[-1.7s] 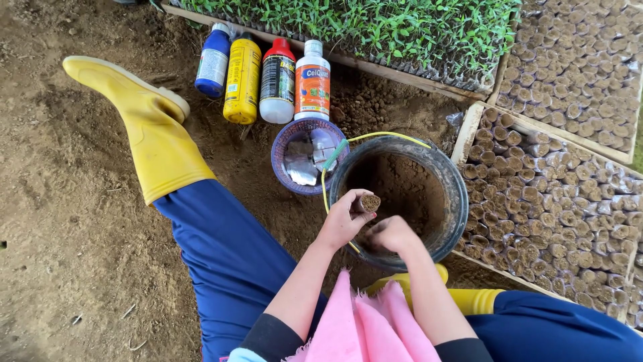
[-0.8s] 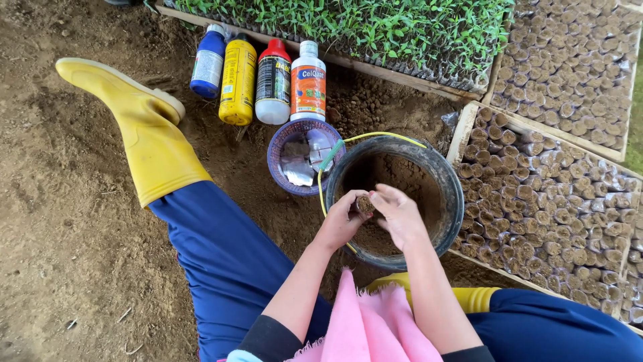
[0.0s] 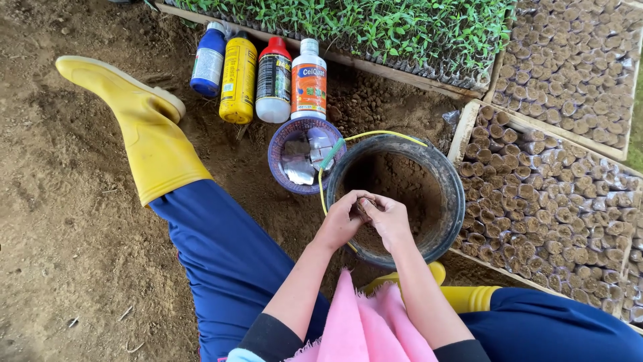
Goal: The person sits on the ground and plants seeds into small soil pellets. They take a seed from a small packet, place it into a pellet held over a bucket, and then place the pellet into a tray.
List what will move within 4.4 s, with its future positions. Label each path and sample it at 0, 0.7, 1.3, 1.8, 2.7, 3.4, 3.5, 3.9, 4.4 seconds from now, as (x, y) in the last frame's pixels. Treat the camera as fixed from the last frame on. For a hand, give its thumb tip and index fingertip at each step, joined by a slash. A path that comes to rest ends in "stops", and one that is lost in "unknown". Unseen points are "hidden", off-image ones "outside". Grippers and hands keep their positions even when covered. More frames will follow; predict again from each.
right hand: (364, 200)/(367, 195) (358, 235)/(359, 228) (376, 207)/(369, 197) (367, 196)/(372, 195) (363, 192)/(378, 187) (355, 202)/(363, 194) (355, 203)/(364, 194) (363, 196)/(365, 192) (360, 201)/(364, 194)

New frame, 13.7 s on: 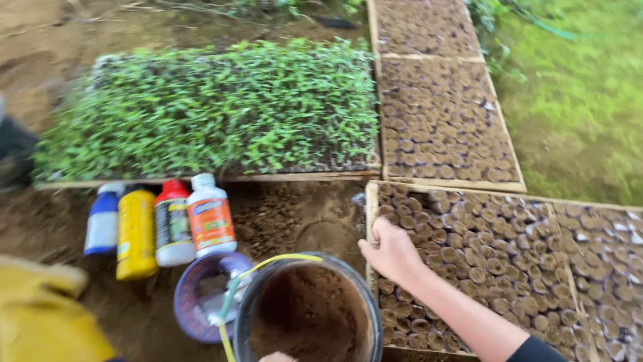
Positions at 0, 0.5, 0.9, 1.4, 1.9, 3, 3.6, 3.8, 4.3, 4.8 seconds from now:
small clear plastic seedling bag: hidden hidden hidden (247, 267) (244, 304) (289, 321) (298, 322) (294, 319) (283, 322) (290, 318)
right hand: (363, 245)/(379, 244) (308, 326)/(308, 316) (300, 353)/(294, 336) (301, 348)/(297, 333) (294, 318)/(296, 287) (300, 310)/(291, 303) (302, 303)/(308, 296) (297, 311)/(304, 309) (290, 331)/(291, 324) (304, 315)/(303, 317)

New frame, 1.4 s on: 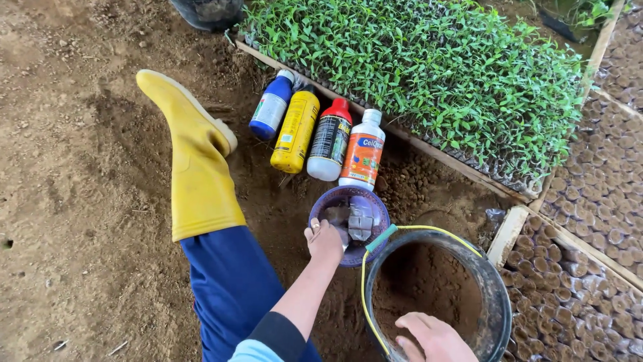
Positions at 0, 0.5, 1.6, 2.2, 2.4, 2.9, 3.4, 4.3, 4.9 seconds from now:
small clear plastic seedling bag: (340, 236) (399, 284) (420, 318) (418, 322) (417, 317) (411, 316) (410, 314) (404, 313) (408, 295)
left hand: (330, 241)/(329, 235) (387, 290)/(380, 272) (409, 308)/(414, 309) (418, 322)/(413, 324) (411, 319)/(414, 320) (415, 310)/(410, 326) (402, 312)/(391, 307) (399, 313)/(407, 310) (411, 311)/(408, 293)
right hand: (402, 343)/(400, 327) (433, 320)/(434, 292) (434, 315)/(426, 303) (430, 308)/(434, 304) (425, 313)/(429, 313) (416, 328)/(414, 321) (423, 318)/(417, 319) (408, 310)/(400, 305) (440, 304)/(421, 307)

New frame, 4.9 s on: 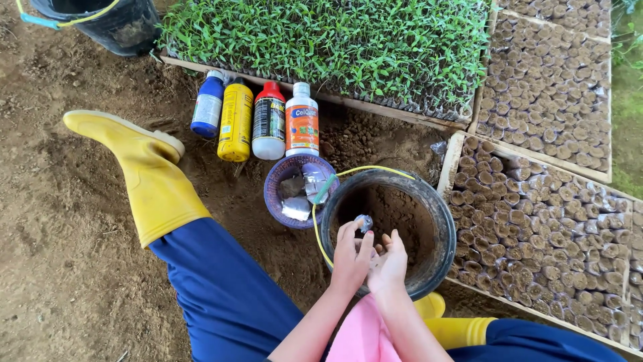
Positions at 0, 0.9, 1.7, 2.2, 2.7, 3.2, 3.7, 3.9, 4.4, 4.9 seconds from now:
small clear plastic seedling bag: (364, 224) (365, 229) (365, 225) (362, 229) (364, 231) (360, 232) (363, 236) stops
left hand: (369, 236)/(365, 224) (363, 231)/(364, 227) (359, 230)/(360, 219) (362, 234)/(364, 232) (362, 233)/(362, 234) (354, 234)/(360, 231) (359, 234)/(359, 233) (355, 238)/(358, 237) (354, 240)/(358, 228) (357, 242)/(363, 234)
right hand: (397, 227)/(385, 236) (366, 232)/(370, 231) (367, 236)/(367, 233) (370, 233)/(370, 232) (367, 236)/(366, 235) (364, 248)/(359, 239) (361, 250)/(366, 247) (366, 239)/(370, 232) (367, 237)/(367, 225) (368, 238)/(371, 240)

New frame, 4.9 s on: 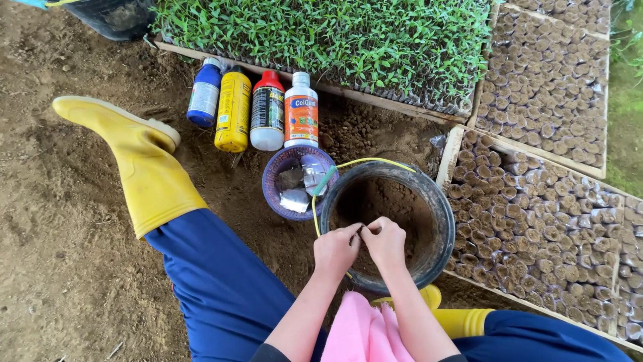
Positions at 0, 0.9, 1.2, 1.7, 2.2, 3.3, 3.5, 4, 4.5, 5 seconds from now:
left hand: (354, 235)/(360, 227) (348, 235)/(350, 213) (349, 236)/(342, 209) (350, 237)/(347, 212) (351, 231)/(346, 227) (351, 227)/(353, 231) (349, 230)/(354, 227) (348, 232)/(360, 218) stops
right hand: (365, 231)/(368, 233) (361, 251)/(358, 236) (356, 249)/(355, 246) (354, 233)/(358, 238) (357, 236)/(357, 233) (358, 238)/(357, 235) (358, 240)/(358, 237) (359, 237)/(360, 235) (362, 233)/(361, 220) (367, 229)/(369, 221)

